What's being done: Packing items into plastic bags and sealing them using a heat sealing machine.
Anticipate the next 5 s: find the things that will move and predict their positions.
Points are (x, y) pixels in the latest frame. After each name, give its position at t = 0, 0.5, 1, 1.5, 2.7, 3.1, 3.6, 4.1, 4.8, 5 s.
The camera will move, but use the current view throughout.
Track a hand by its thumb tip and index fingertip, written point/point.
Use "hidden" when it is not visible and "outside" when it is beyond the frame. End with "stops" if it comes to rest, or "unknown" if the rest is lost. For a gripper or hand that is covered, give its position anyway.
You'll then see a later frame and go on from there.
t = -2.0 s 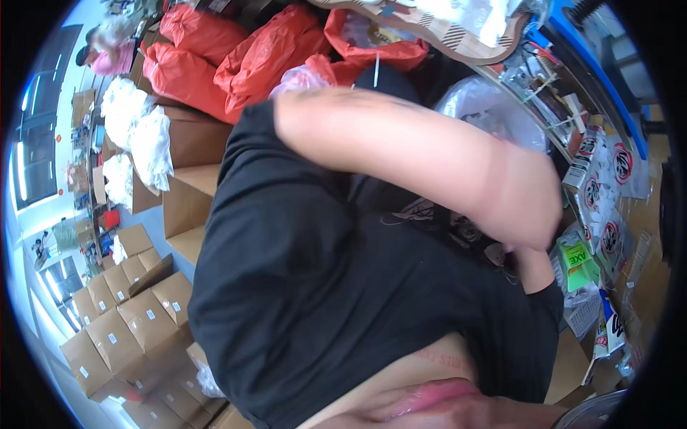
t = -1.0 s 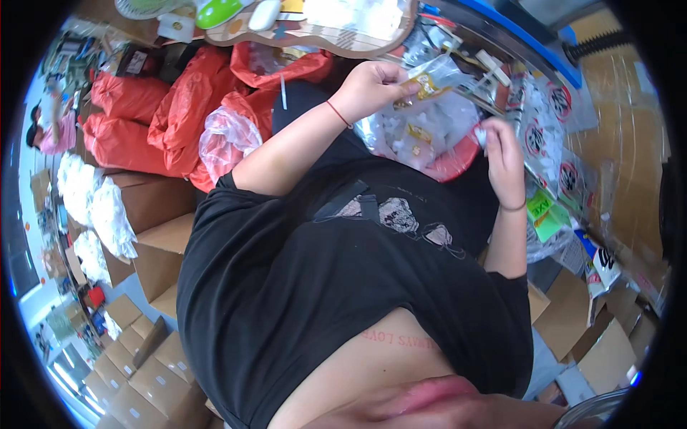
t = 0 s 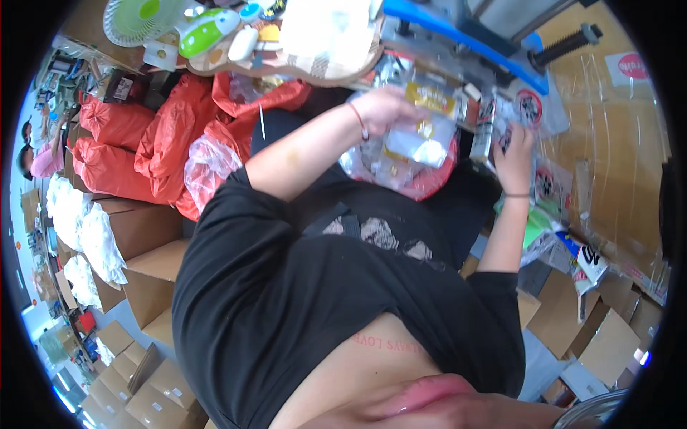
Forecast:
clear pouch with gold label: hidden (347, 68) (433, 139) (430, 117) (403, 159) hidden hidden hidden hidden hidden
clear pouch with gold label: hidden hidden hidden hidden (421, 122) (441, 163) (437, 120) (437, 108) hidden hidden
clear pouch with gold label: hidden hidden hidden hidden hidden hidden hidden (354, 68) (442, 152) (449, 153)
white plastic spout: hidden hidden (461, 105) (443, 74) hidden hidden hidden hidden hidden hidden
left hand: (425, 111)/(427, 107) (343, 85)/(339, 60) (419, 142)/(415, 140) (428, 121)/(431, 118) (407, 126)/(399, 126) (436, 162)/(440, 163) (433, 108)/(424, 100) (346, 90)/(350, 74) (429, 152)/(429, 152) (436, 155)/(436, 156)
right hand: (504, 140)/(512, 124) (500, 136)/(500, 120) (469, 111)/(466, 102) (502, 150)/(507, 135) (480, 116)/(480, 111) (490, 123)/(486, 114) (504, 173)/(504, 163) (523, 146)/(526, 136) (483, 124)/(482, 129) (485, 120)/(486, 128)

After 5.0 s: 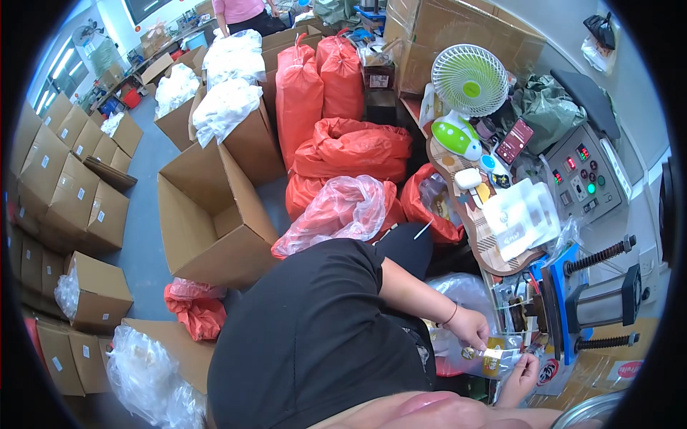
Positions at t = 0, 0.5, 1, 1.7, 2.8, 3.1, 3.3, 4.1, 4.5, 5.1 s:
clear pouch with gold label: (486, 357) (476, 360) (470, 359) (494, 327) (458, 329) (446, 329) (446, 329) hidden hidden hidden
clear pouch with gold label: hidden hidden hidden hidden (476, 356) (492, 337) (495, 326) (453, 334) hidden hidden
clear pouch with gold label: hidden hidden hidden hidden hidden hidden hidden (491, 337) (476, 358) (493, 327)
white plastic spout: (522, 357) (508, 366) (503, 361) hidden hidden hidden hidden hidden hidden hidden
white plastic spout: hidden hidden hidden hidden (509, 348) (524, 319) hidden hidden hidden hidden
white plastic spout: hidden hidden hidden hidden hidden hidden hidden (529, 332) (509, 353) hidden
left hand: (480, 351)/(477, 352) (476, 354)/(471, 355) (462, 361)/(460, 362) (498, 323)/(498, 323) (479, 352)/(477, 353) (493, 335)/(496, 335) (506, 311)/(506, 306) (485, 327)/(479, 324) (478, 357)/(478, 359) (512, 254)/(516, 227)
right hand: (523, 355)/(518, 361) (514, 364)/(511, 368) (509, 366)/(522, 354) (507, 388)/(513, 382) (515, 348)/(512, 343) (511, 383)/(518, 382) (507, 380)/(516, 376) (527, 338)/(529, 334) (520, 355)/(521, 348) (510, 379)/(517, 374)

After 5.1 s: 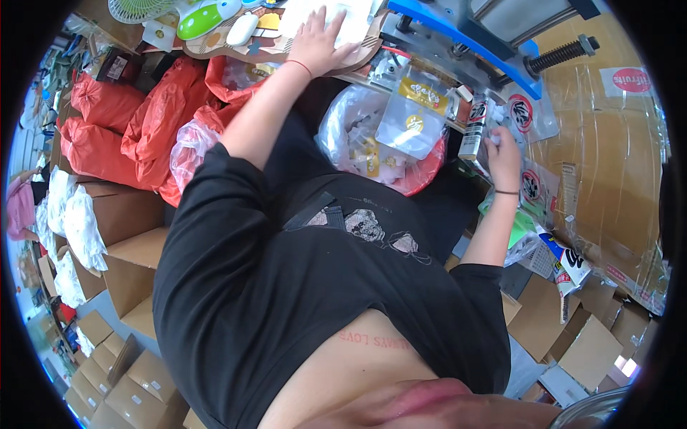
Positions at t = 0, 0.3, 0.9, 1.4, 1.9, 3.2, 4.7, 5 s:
clear pouch with gold label: (331, 21) (352, 63) (424, 166) (416, 113) (418, 114) hidden hidden hidden
clear pouch with gold label: hidden hidden hidden hidden (361, 77) (426, 167) (411, 114) (402, 110)
white plastic spout: (495, 139) (485, 136) (456, 129) hidden hidden hidden hidden hidden
left hand: (356, 38)/(334, 13) (349, 81)/(347, 66) (422, 162)/(425, 164) (403, 85)/(398, 78) (355, 84)/(353, 80) (431, 162)/(423, 171) (402, 104)/(403, 108) (401, 108)/(406, 112)
right hand: (490, 143)/(492, 134) (490, 136)/(492, 129) (464, 124)/(456, 115) (485, 131)/(485, 116) (495, 138)/(497, 130) (460, 146)/(458, 132) (479, 150)/(482, 150) (473, 148)/(477, 149)

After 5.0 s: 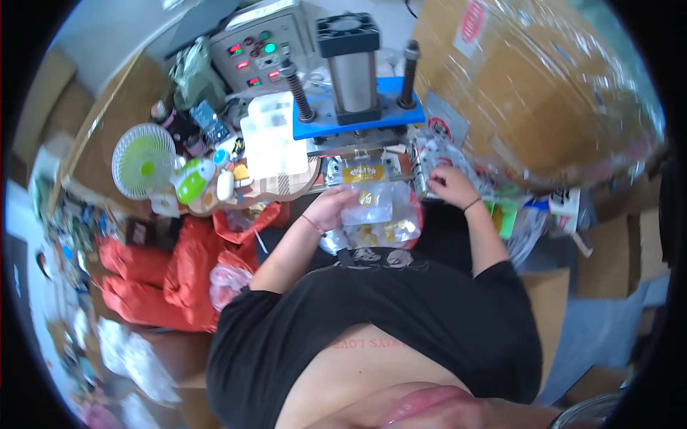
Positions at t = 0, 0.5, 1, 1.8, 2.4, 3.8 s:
clear pouch with gold label: (365, 191) (358, 210) (371, 210) (369, 227) (369, 227) hidden
clear pouch with gold label: hidden hidden hidden hidden (277, 152) (393, 219)
white plastic spout: hidden hidden (441, 187) (478, 209) (458, 171) (390, 177)
left hand: (357, 192)/(364, 193) (354, 218)/(359, 210) (356, 225)/(361, 212) (301, 228)/(295, 208) (290, 147)/(276, 131) (387, 226)/(394, 219)
right hand: (430, 183)/(434, 182) (431, 190)/(433, 186) (438, 191)/(438, 184) (473, 207)/(476, 198) (451, 172)/(456, 165) (442, 166)/(448, 155)

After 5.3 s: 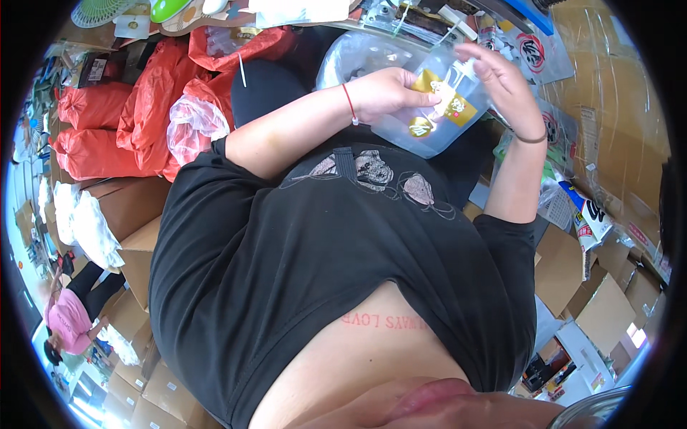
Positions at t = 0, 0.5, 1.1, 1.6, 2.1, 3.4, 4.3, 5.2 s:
clear pouch with gold label: (434, 107) (420, 52) (422, 62) hidden hidden hidden hidden hidden
clear pouch with gold label: hidden hidden (394, 44) (436, 87) (425, 78) (386, 100) hidden hidden
clear pouch with gold label: hidden hidden hidden hidden hidden (335, 21) (429, 95) (418, 57)
white plastic spout: hidden hidden (461, 60) (479, 50) (443, 29) hidden hidden hidden
white plastic spout: hidden hidden hidden hidden hidden (498, 71) (455, 54) hidden
left hand: (437, 104)/(440, 106) (419, 42)/(418, 39) (379, 45)/(373, 51) (436, 79)/(434, 88) (427, 73)/(432, 70) (317, 23)/(329, 13) (428, 96)/(431, 97) (331, 23)/(333, 12)
right hand: (478, 61)/(467, 52) (499, 79)/(504, 72) (464, 63)/(465, 56) (481, 48)/(475, 49) (504, 87)/(512, 80) (501, 74)/(505, 63) (493, 67)/(495, 62) (493, 94)/(496, 91)

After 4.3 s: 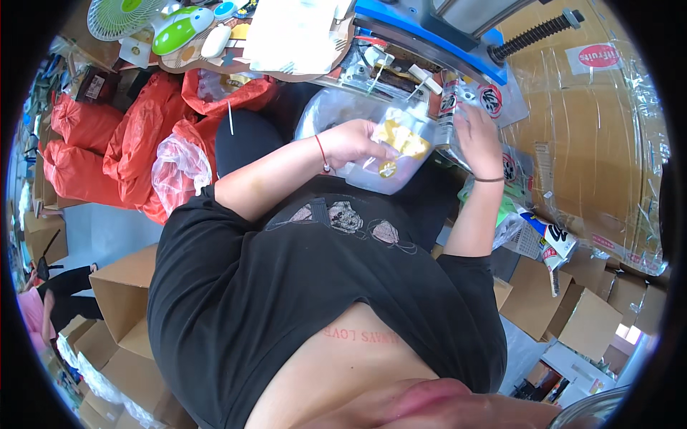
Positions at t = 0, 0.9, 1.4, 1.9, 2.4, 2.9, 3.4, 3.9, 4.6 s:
clear pouch with gold label: (397, 148) (389, 112) hidden hidden hidden hidden hidden hidden hidden
clear pouch with gold label: hidden (323, 69) (390, 142) (391, 108) (387, 109) hidden hidden hidden hidden
clear pouch with gold label: hidden hidden hidden hidden (311, 73) (389, 118) (398, 140) (394, 109) hidden
clear pouch with gold label: hidden hidden hidden hidden hidden hidden hidden (294, 27) (391, 117)
white plastic spout: hidden (459, 142) (428, 106) hidden hidden hidden hidden hidden hidden
white plastic spout: hidden hidden hidden hidden (473, 145) (439, 99) (420, 98) hidden hidden
white plastic spout: hidden hidden hidden hidden hidden hidden hidden (458, 138) (449, 99)
left hand: (396, 149)/(399, 150) (314, 79)/(316, 68) (390, 135)/(392, 138) (393, 102)/(395, 102) (303, 68)/(296, 45) (375, 124)/(364, 124) (401, 136)/(406, 134) (345, 49)/(319, 19) (382, 126)/(373, 123)
right hand: (455, 118)/(457, 114) (455, 143)/(458, 140) (432, 102)/(427, 102) (455, 134)/(461, 123) (470, 144)/(473, 136) (433, 107)/(437, 104) (471, 111)/(474, 99) (447, 134)/(448, 126) (434, 102)/(438, 105)

